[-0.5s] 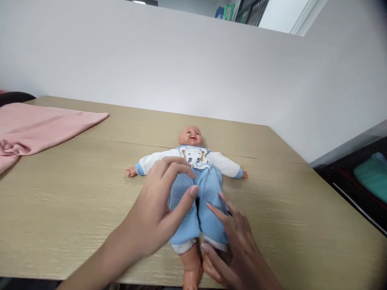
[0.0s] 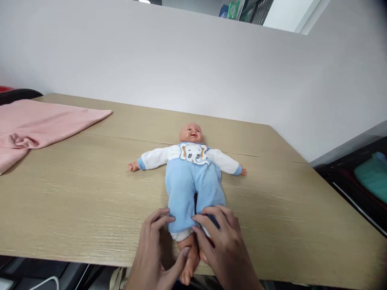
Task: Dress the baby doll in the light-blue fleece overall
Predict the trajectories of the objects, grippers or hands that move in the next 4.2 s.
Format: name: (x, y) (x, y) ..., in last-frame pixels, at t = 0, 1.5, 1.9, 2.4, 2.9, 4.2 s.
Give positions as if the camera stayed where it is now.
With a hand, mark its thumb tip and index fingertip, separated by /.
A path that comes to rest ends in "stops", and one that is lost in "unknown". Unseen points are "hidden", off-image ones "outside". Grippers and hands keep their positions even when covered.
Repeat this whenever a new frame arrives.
left hand: (179, 241)/(172, 220) (171, 229)/(174, 224) (169, 230)/(171, 229) (167, 232)/(170, 227) (165, 241)/(166, 237) (170, 248)/(171, 228)
right hand: (199, 227)/(193, 222) (187, 236)/(186, 222) (185, 226)/(185, 227) (193, 230)/(181, 226) (194, 241)/(183, 240) (230, 235)/(227, 224)

